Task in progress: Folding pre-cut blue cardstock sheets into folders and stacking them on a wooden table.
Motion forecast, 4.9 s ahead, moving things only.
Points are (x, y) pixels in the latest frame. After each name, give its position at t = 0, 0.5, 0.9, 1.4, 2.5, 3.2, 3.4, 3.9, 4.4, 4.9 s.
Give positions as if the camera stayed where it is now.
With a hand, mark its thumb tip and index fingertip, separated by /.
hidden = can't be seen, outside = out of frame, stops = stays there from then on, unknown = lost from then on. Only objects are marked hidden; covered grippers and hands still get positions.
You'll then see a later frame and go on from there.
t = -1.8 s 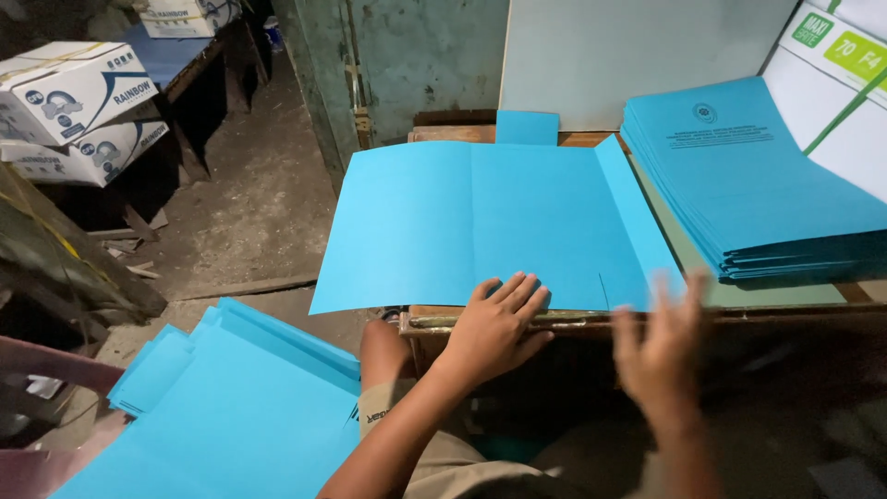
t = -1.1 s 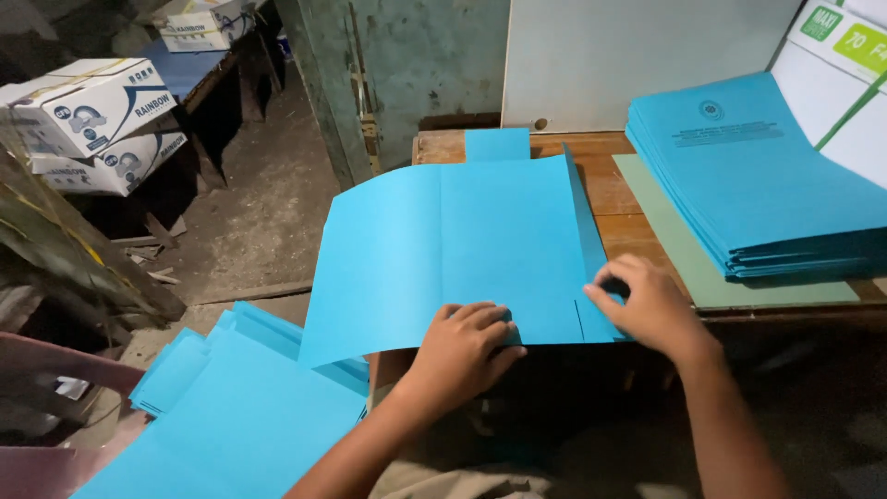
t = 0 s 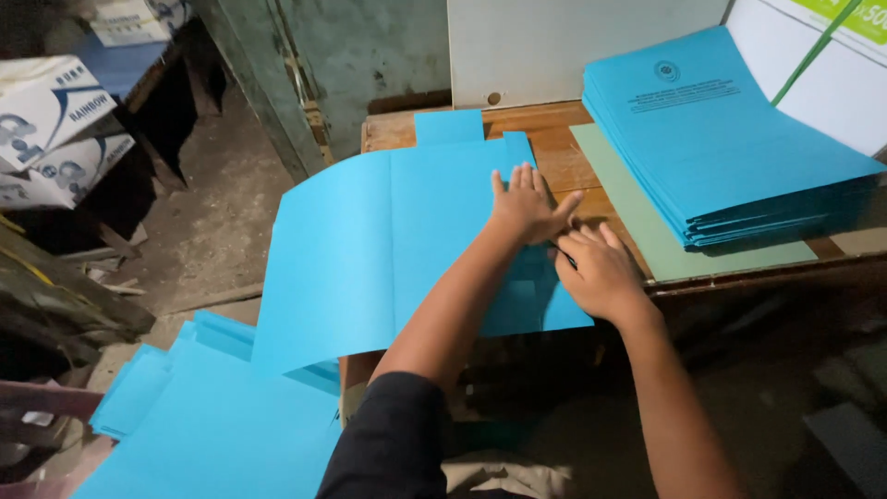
blue cardstock folder: (423, 247) (424, 249) (427, 248) (426, 247) (420, 250) (418, 245) (410, 263) (430, 307) (423, 308) (416, 310)
left hand: (582, 199)/(538, 175) (534, 183)/(536, 166) (528, 179)/(529, 165) (545, 182)/(532, 161) (526, 189)/(527, 167) (532, 165)/(519, 144) (518, 184)/(509, 162) (483, 185)/(469, 136) (470, 204)/(455, 180) (469, 233)/(453, 215)
right hand: (549, 252)/(562, 270) (543, 236)/(541, 217) (533, 184)/(529, 170) (560, 243)/(546, 218) (536, 191)/(532, 174) (543, 244)/(535, 218) (537, 252)/(535, 235) (526, 259)/(536, 228) (522, 261)/(533, 229) (470, 209)/(467, 186)

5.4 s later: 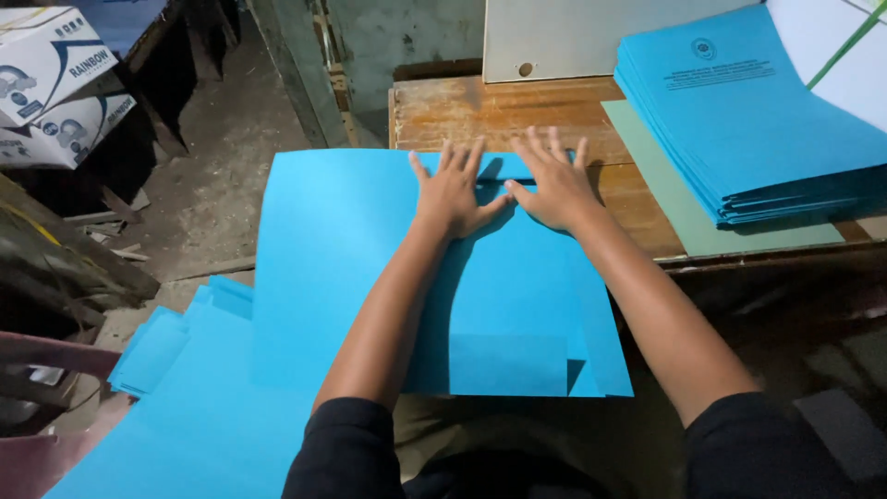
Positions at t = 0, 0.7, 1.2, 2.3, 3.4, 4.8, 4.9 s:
blue cardstock folder: (446, 270) (453, 273) (465, 220) (436, 193) (571, 189) (570, 195) (570, 201)
left hand: (507, 197)/(482, 138) (511, 192)/(469, 151) (514, 147)/(470, 117) (433, 287)/(390, 249) (543, 332)/(556, 283) (554, 344)/(551, 288) (539, 336)/(529, 268)
right hand: (504, 185)/(512, 143) (508, 188)/(529, 152) (565, 241)/(569, 219) (555, 200)/(558, 178) (514, 222)/(513, 207) (476, 227)/(477, 180) (492, 268)/(473, 209)

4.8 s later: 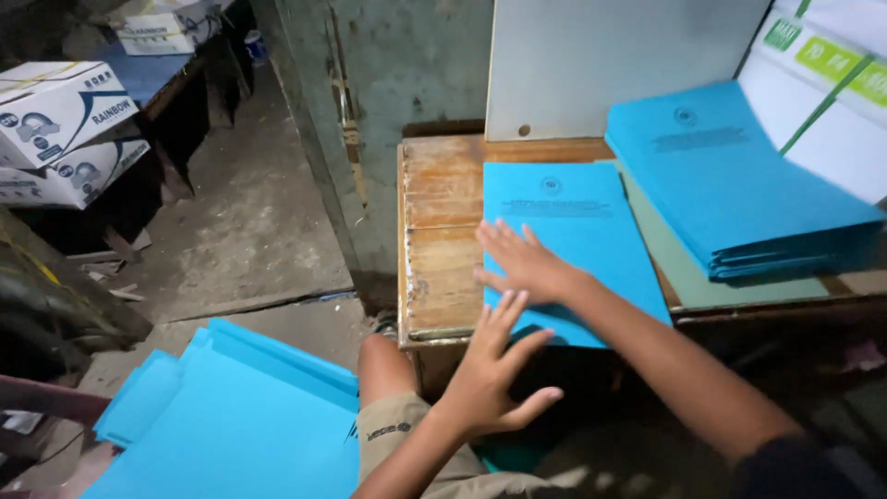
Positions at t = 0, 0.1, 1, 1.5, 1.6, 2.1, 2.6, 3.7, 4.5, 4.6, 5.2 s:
blue cardstock folder: (565, 247) (565, 252) (569, 292) (581, 296) (585, 294) (710, 180) (738, 184) (727, 161) stops
blue cardstock folder: (236, 430) (236, 430) (236, 430) (236, 430) (236, 430) (236, 430) (236, 430) (236, 430) (236, 430) outside (114, 391)
left hand: (557, 390)/(552, 335) (543, 383)/(531, 316) (556, 405)/(536, 312) (560, 420)/(542, 310) (561, 424)/(542, 310) (619, 370)/(613, 279) (736, 332)/(713, 266) (423, 392)/(421, 373) (290, 472)/(271, 457) (289, 474)/(270, 460) (326, 429)/(284, 375)
right hand: (477, 275)/(477, 231) (492, 315)/(474, 259) (671, 335)/(698, 311) (662, 360)/(678, 319) (665, 356)/(685, 315) (781, 261)/(828, 241) (759, 273)/(768, 275) (408, 356)/(404, 350) (313, 417)/(314, 381) (315, 401)/(313, 377) (383, 336)/(378, 331)

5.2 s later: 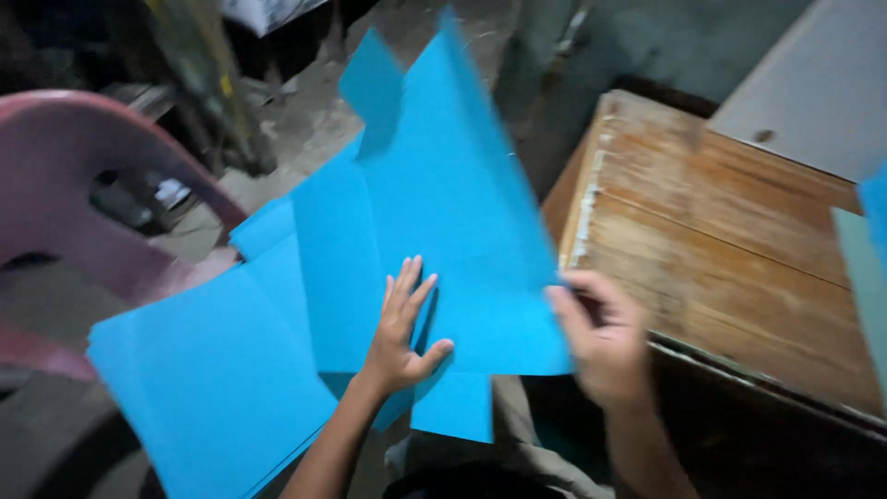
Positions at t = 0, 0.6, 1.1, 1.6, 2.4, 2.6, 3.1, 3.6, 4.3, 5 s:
blue cardstock folder: (423, 243) (727, 281) (786, 301) (729, 296) (768, 297) (754, 277) (685, 250) (681, 250) (724, 252) (723, 248)
left hand: (456, 346)/(437, 277) (699, 366)/(707, 306) (703, 367)/(708, 311) (852, 308)/(815, 268) (812, 326)/(802, 276) (782, 337)/(777, 286) (774, 340)/(754, 279) (765, 331)/(748, 280) (745, 426)/(742, 363) (728, 404)/(707, 336)
right hand: (556, 293)/(552, 286) (873, 390)/(829, 359) (769, 302)/(790, 284) (784, 313)/(784, 297) (751, 321)/(777, 277) (760, 274)/(778, 248) (760, 326)/(793, 305) (753, 471)/(802, 382) (740, 345)/(776, 341) (720, 351)/(759, 317)

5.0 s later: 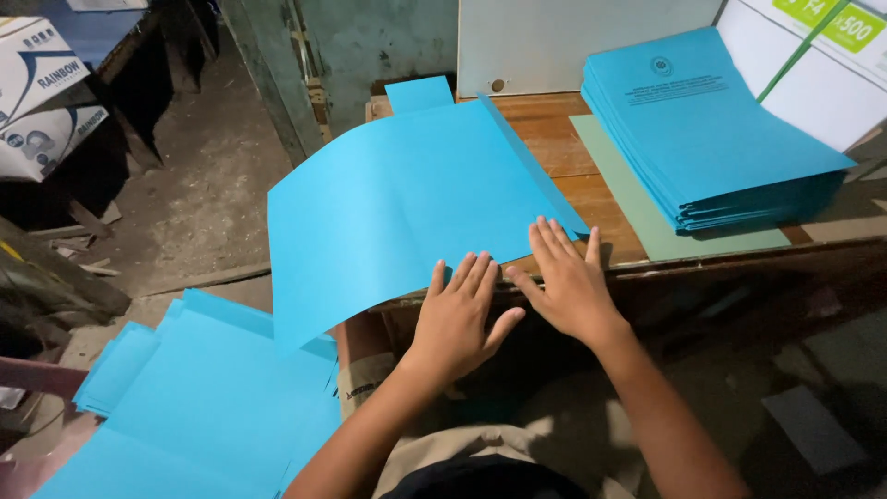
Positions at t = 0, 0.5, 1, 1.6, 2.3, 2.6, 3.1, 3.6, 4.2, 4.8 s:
blue cardstock folder: (416, 205) (420, 208) (416, 213) (427, 234) (420, 238) (426, 240) stops
left hand: (522, 313)/(494, 266) (539, 305)/(508, 249) (503, 290)/(498, 273) (534, 244)/(530, 224) (545, 153)/(526, 136) (494, 145)/(445, 101) (456, 151)/(443, 133) (467, 169)/(453, 150) (460, 170)/(437, 141) (465, 166)/(451, 148)
right hand: (510, 273)/(530, 230) (510, 281)/(528, 232) (537, 242)/(557, 209) (531, 219)/(540, 198) (525, 224)/(540, 198) (524, 228)/(540, 200) (527, 213)/(538, 200) (465, 154)/(463, 126) (459, 154)/(480, 131) (465, 149)/(498, 130)

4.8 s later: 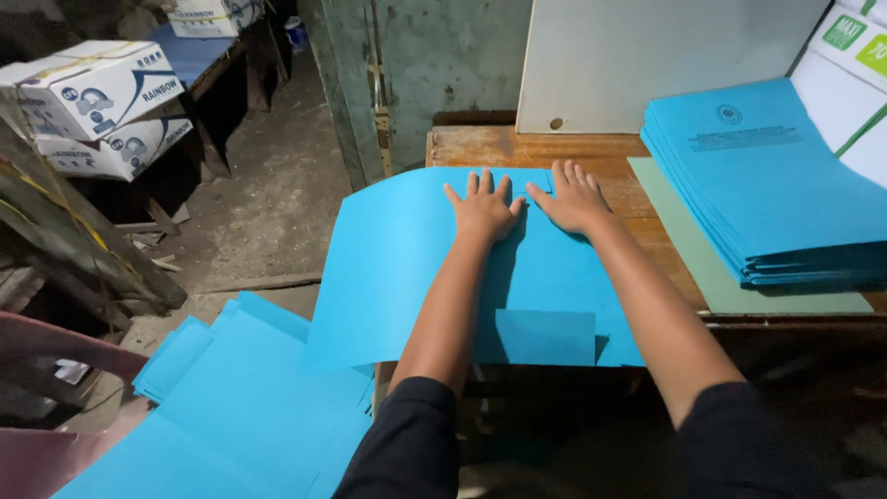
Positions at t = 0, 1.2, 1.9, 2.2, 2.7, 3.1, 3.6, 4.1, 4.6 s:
blue cardstock folder: (474, 270) (470, 262) (552, 255) (569, 234) (583, 223) (576, 223) (575, 225) (574, 224) (576, 216)
left hand: (521, 198)/(508, 179) (452, 372)/(416, 321) (511, 369)/(525, 340) (584, 345)/(594, 326) (536, 285)/(527, 261) (488, 194)/(466, 179) (506, 213)/(475, 183) (488, 202)/(481, 182) (488, 201)/(479, 181)
right hand: (524, 182)/(557, 165) (562, 234)/(571, 207) (681, 181)/(627, 180) (585, 211)/(590, 198) (529, 256)/(541, 222) (527, 262)/(539, 225) (524, 260)/(540, 227) (490, 208)/(501, 189) (494, 207)/(503, 192)

